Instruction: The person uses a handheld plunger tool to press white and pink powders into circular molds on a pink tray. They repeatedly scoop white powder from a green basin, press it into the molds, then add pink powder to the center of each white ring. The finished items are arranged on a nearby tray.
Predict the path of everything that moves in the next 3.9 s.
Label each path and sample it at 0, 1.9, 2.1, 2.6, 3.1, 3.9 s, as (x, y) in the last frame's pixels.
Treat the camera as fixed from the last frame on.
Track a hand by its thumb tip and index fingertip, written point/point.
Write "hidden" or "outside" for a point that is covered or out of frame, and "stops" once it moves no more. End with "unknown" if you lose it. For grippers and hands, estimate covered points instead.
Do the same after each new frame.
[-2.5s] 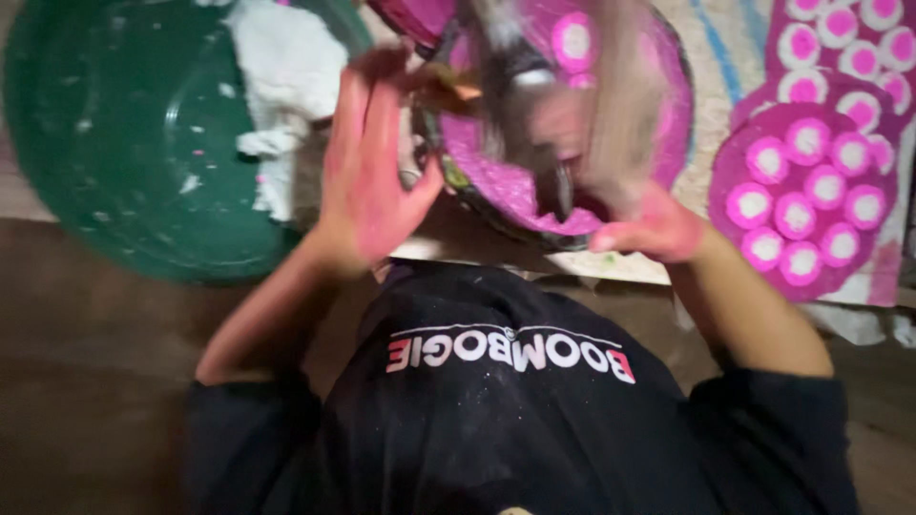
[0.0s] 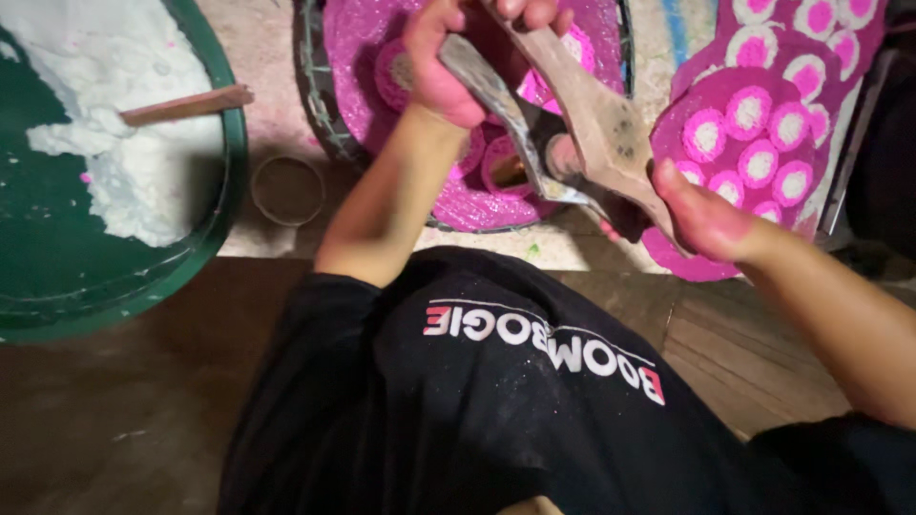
wooden plunger press with brass nozzle: (580, 143) (698, 32) outside outside outside outside
pink sheet with eight pink-and-white rounds: (465, 107) (465, 107) (465, 107) (445, 97) (452, 109) (747, 172)
right hand: (666, 165)/(605, 208) (700, 107)/(658, 75) (667, 16)/outside (609, 24)/outside (569, 87)/(582, 76) (850, 218)/(856, 221)

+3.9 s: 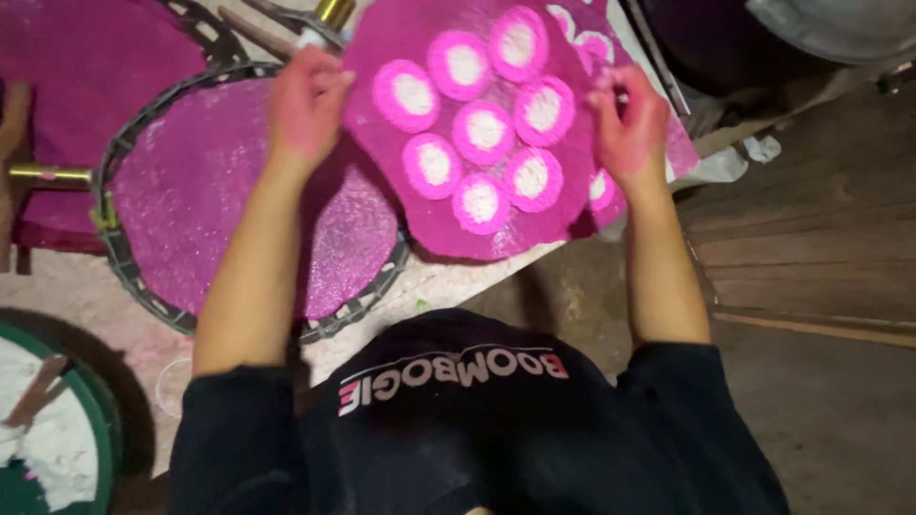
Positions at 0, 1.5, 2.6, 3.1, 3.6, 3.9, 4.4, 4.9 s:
wooden plunger press with brass nozzle: (303, 29) (358, 25) (234, 282) (239, 276) (252, 278) (291, 227) (402, 174) (206, 479)
thin white ring mold: (178, 388) (217, 379) (286, 289) (286, 289) (286, 289) (286, 289) (298, 231) (256, 210)
pink sheet with eight pink-and-white rounds: (475, 129) (502, 161) stops
left hand: (346, 83)/(332, 79) (249, 387)/(248, 383) unknown
right hand: (591, 91)/(597, 90) (403, 18)/(400, 5) (326, 229)/(373, 244) (328, 235)/(365, 225) (317, 253)/(343, 251) (386, 180)/(420, 193) (519, 155)/(479, 182) (413, 364)/(384, 293)

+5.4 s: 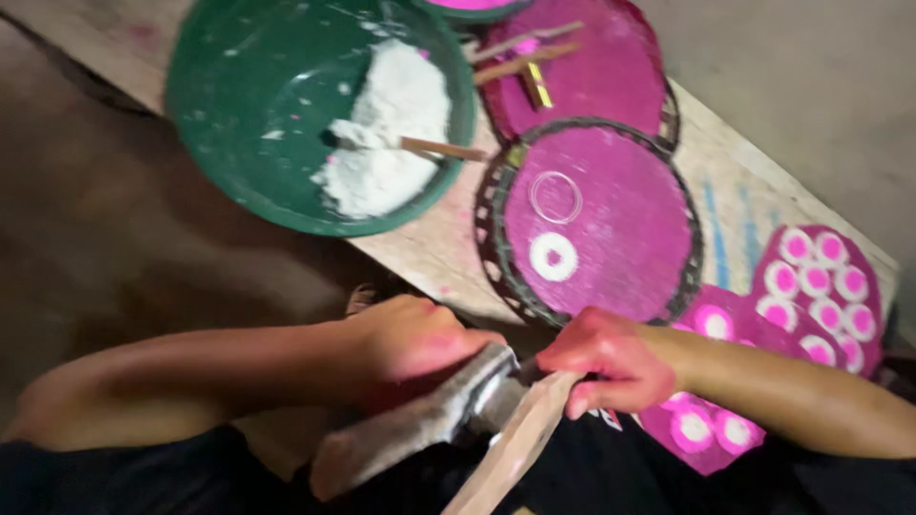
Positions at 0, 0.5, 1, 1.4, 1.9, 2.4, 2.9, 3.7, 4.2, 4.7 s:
wooden plunger press with brass nozzle: (498, 408) (163, 101) (89, 4) (192, 85) outside outside (137, 14) (300, 130) (483, 288) (633, 331)
round woven tray with pink lining: (594, 226) (594, 226) (594, 226) (594, 226) (594, 226) (594, 226) (594, 226) (594, 226) (594, 226) (542, 229)
flat wooden spatula: (437, 149) (437, 149) (354, 116) (292, 132) (244, 63) (300, 98) (285, 80) (382, 156) stops
left hand: (443, 401)/(489, 358) (138, 162)/(201, 160) outside (207, 107)/(236, 81) outside outside outside (298, 147)/(343, 119) (467, 313)/(493, 301) (459, 170)/(460, 150)
right hand: (570, 422)/(574, 397) (355, 56)/(320, 20) (350, 101)/(346, 96) (212, 92)/(195, 61) (189, 61)/(184, 16) (273, 97)/(268, 73) (268, 84)/(229, 31) (365, 158)/(390, 59) (494, 337)/(503, 274) (574, 396)/(585, 333)

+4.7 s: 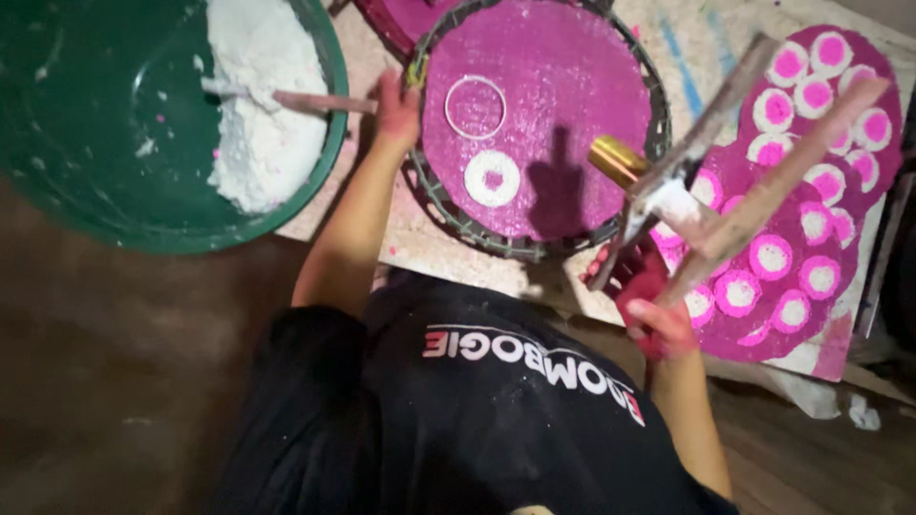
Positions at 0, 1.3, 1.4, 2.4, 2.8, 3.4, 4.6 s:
wooden plunger press with brass nozzle: (684, 212) (571, 211) (539, 218) (535, 134) (509, 138) (671, 180) (692, 205)
thin white ring mold: (475, 107) (475, 107) (475, 107) (475, 107) (475, 107) (499, 167) (464, 128)
left hand: (416, 90)/(407, 64) (504, 73)/(559, 62) (474, 64)/(551, 57) (441, 29)/(466, 49) (415, 22)/(448, 48) (484, 205)/(510, 115) (464, 170)/(467, 153)
right hand: (635, 311)/(625, 231) (636, 272)/(562, 251) (605, 252)/(542, 276) (575, 164)/(575, 201) (547, 174)/(541, 204) (691, 253)/(650, 220) (700, 272)/(652, 236)

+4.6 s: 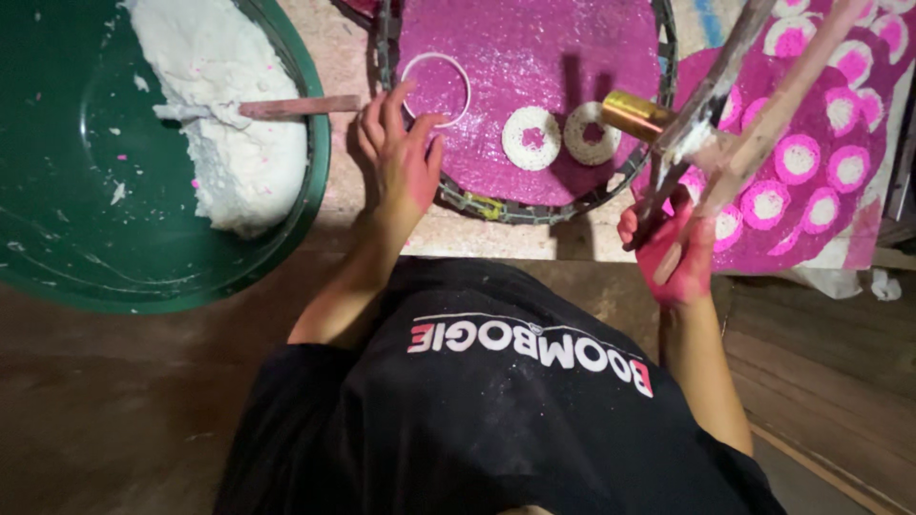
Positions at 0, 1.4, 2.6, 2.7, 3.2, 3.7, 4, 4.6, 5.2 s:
wooden plunger press with brass nozzle: (701, 146) (558, 137) (476, 77) (470, 83) (664, 77) (718, 141) (555, 199) (331, 446) outside
thin white ring mold: (435, 90) hidden (465, 125) (465, 125) (469, 124) (461, 36) (435, 4) stops
left hand: (443, 141)/(443, 121) (415, 30)/(499, 7) outside outside (484, 145)/(468, 30) (482, 85)/outside (540, 259)/(590, 132) (299, 423)/(318, 385) outside
right hand: (716, 222)/(659, 184) (621, 187)/(572, 219) (513, 110)/(518, 106) (513, 118)/(515, 129) (717, 118)/(658, 134) (743, 203)/(661, 205) (600, 269)/(604, 207) (372, 458)/(379, 389) outside

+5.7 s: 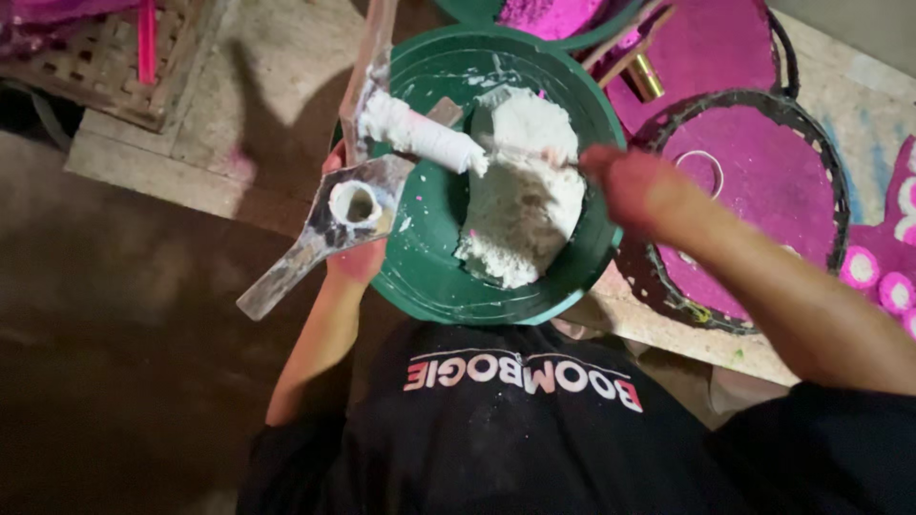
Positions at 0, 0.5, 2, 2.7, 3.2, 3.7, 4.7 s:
wooden plunger press with brass nozzle: (365, 186) (373, 187) (502, 201) (491, 202) (488, 192) (469, 173) (419, 150)
flat wooden spatula: (561, 160) (567, 96) (551, 170) (536, 216) (524, 207) (527, 172) (547, 174)
left hand: (398, 193)/(358, 143) (380, 189)/(363, 145) (502, 231)/(495, 172) (473, 181)/(501, 164) (504, 203)/(500, 134) (494, 198)/(488, 131) (443, 155)/(405, 93)
right hand: (607, 183)/(589, 167) (595, 111)/(586, 108) (606, 198)/(590, 187) (557, 243)/(549, 221) (560, 229)/(552, 210) (607, 210)/(594, 189) (626, 196)/(607, 177)

